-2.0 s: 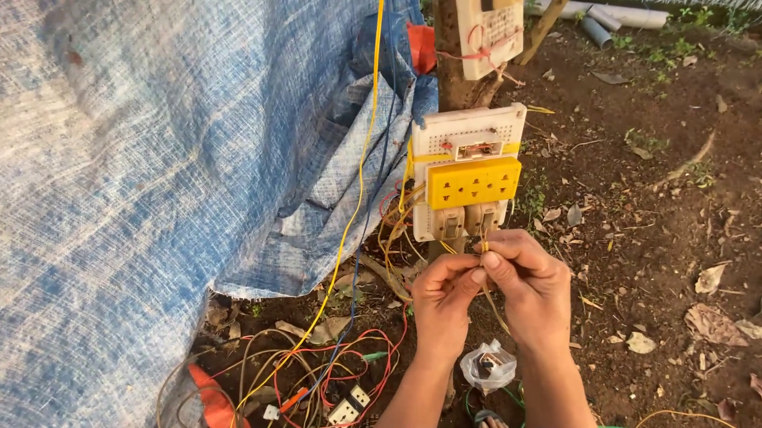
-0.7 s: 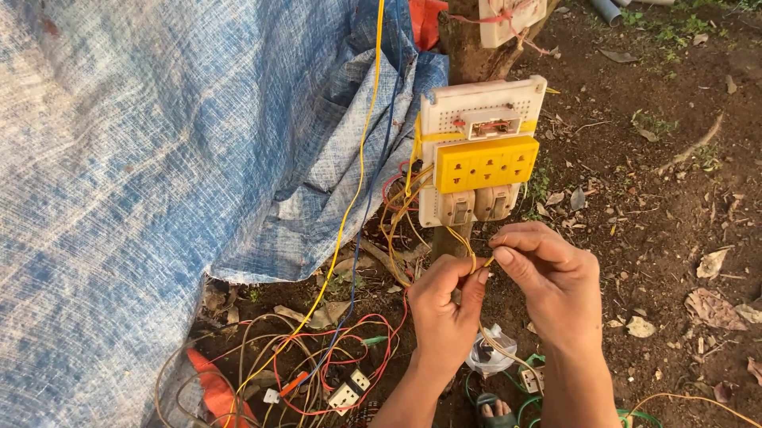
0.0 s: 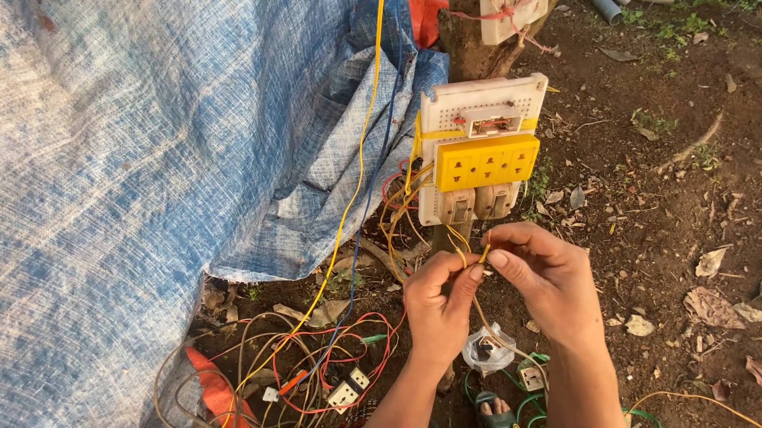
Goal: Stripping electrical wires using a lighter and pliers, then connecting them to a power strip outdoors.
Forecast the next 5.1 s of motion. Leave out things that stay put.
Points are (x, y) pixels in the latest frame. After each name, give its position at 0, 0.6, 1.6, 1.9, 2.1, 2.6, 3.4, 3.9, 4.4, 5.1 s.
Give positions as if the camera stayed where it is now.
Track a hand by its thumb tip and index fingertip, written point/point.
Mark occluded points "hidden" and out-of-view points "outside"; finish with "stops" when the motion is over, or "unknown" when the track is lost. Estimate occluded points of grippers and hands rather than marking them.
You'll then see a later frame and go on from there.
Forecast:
long pale yellow two-core wire: (486, 321) (511, 284) (538, 212) (534, 210) (540, 209) (537, 209) (538, 209) (532, 209) (533, 206) (532, 194)
left hand: (485, 269)/(479, 264) (502, 231)/(505, 226) (522, 202)/(534, 199) (513, 202)/(528, 201) (520, 202)/(535, 201) (521, 200)/(536, 199) (522, 201)/(535, 200) (520, 201)/(533, 198) (517, 206)/(526, 201) (519, 211)/(528, 202)
right hand: (492, 258)/(489, 238) (499, 246)/(487, 253) (543, 215)/(539, 219) (539, 210)/(534, 218) (542, 208)/(538, 218) (540, 209)/(536, 220) (544, 211)/(536, 220) (538, 210)/(533, 213) (541, 216)/(545, 212) (541, 199)/(544, 198)

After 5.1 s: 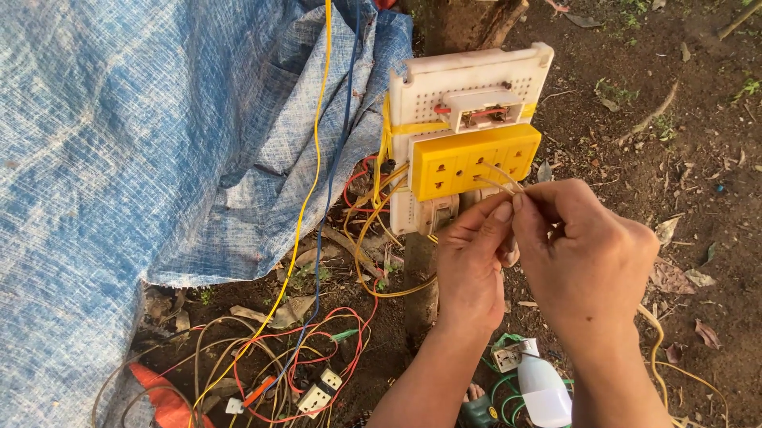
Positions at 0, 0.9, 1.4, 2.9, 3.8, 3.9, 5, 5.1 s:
long pale yellow two-core wire: (519, 193) (625, 301) (486, 175) (549, 359) (594, 329) (567, 339) (555, 297) (559, 317)
left hand: (504, 212)/(514, 200) (545, 253)/(539, 209) (554, 277)/(580, 296) (514, 271)/(538, 292) (501, 232)/(481, 189) (488, 241)/(447, 192) (420, 242)/(411, 238) (442, 260)/(445, 230)
right hand: (532, 200)/(536, 199) (512, 188)/(516, 190) (501, 184)/(496, 180) (591, 268)/(593, 239) (584, 406)/(586, 396) (550, 357)/(546, 353) outside outside

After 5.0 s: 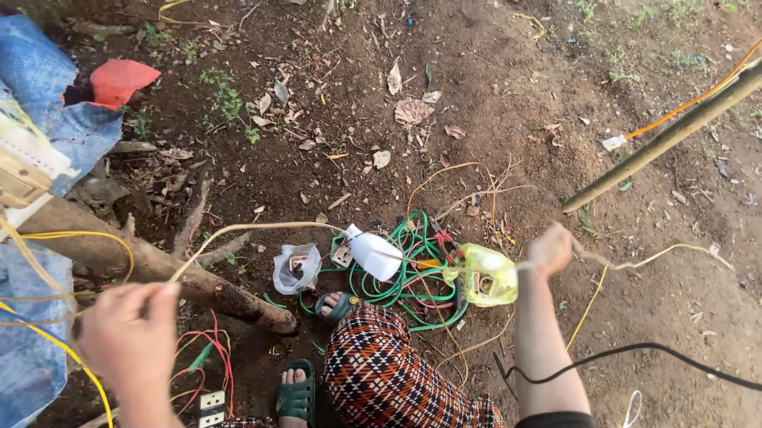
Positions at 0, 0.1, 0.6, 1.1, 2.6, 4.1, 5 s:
long pale yellow two-core wire: (333, 228) (332, 247) (246, 380) (327, 265) (290, 302) (313, 402) (322, 418)
left hand: (169, 288)/(159, 292) (198, 289)/(171, 264) (199, 298)/(228, 283) (347, 389)/(348, 393) (276, 351)/(216, 316) (269, 335)/(267, 303) (293, 344)/(284, 336)
right hand: (561, 226)/(550, 217) (507, 194)/(510, 176) (222, 406)/(203, 385) (305, 214)/(289, 222) (288, 336)/(267, 338) (329, 323)/(313, 322) (282, 330)/(273, 327)

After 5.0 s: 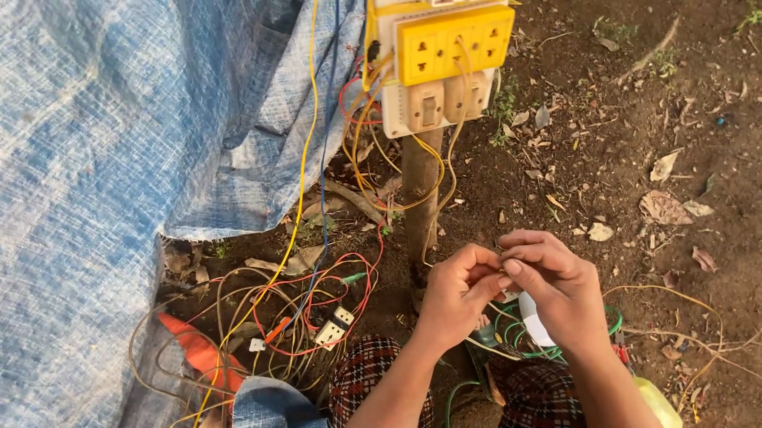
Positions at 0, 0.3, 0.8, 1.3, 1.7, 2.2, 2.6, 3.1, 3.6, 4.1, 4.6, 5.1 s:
long pale yellow two-core wire: (494, 350) (495, 346) (493, 345) (503, 326) (519, 281) (496, 287) (484, 295) (481, 286) (467, 289) (474, 362) (458, 347) (455, 335)
red-handled pliers: (619, 348) (619, 348) (619, 348) (619, 348) (619, 348) (619, 348) (619, 348) (617, 343) (655, 283) (550, 236) (479, 290) (465, 301)
left hand: (510, 283)/(503, 272) (503, 282)/(499, 274) (497, 274)/(493, 266) (477, 263)/(487, 256) (447, 254)/(448, 257) (404, 265)/(406, 266) (392, 261)/(393, 260) (399, 259)/(402, 259) (407, 260)/(414, 260) (432, 270)/(447, 266) (427, 277)/(439, 277) (431, 304)/(437, 307)
right hand: (509, 267)/(503, 260) (514, 264)/(510, 264) (500, 268)/(493, 262) (628, 255)/(623, 243) (620, 358)/(618, 356) (613, 363)/(612, 364) (619, 339)/(624, 343) (624, 346)/(624, 351) (659, 308)/(649, 298) (536, 293)/(515, 276) (491, 326)/(490, 293) (478, 327)/(477, 300)

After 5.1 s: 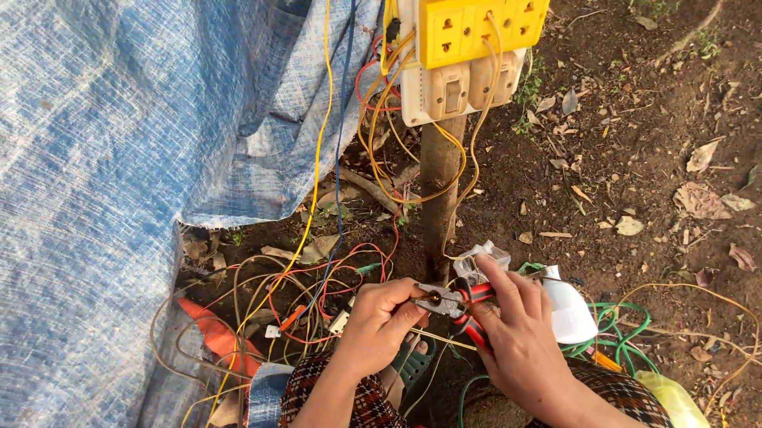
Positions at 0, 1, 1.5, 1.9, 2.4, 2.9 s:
long pale yellow two-core wire: (446, 340) (437, 352) (464, 355) (471, 352) (484, 345) (491, 352)
red-handled pliers: (464, 304) (463, 299) (640, 202) (526, 231) (518, 251) (535, 241)
left hand: (425, 309)/(431, 312) (419, 301)/(425, 304) (419, 291)/(430, 282) (428, 288)/(435, 261) (480, 297)/(480, 288) (472, 273)/(477, 268)
right hand: (472, 332)/(472, 306) (460, 333)/(466, 324) (602, 221)/(597, 191) (506, 275)/(499, 236) (483, 295)/(483, 287) (496, 281)/(495, 280)

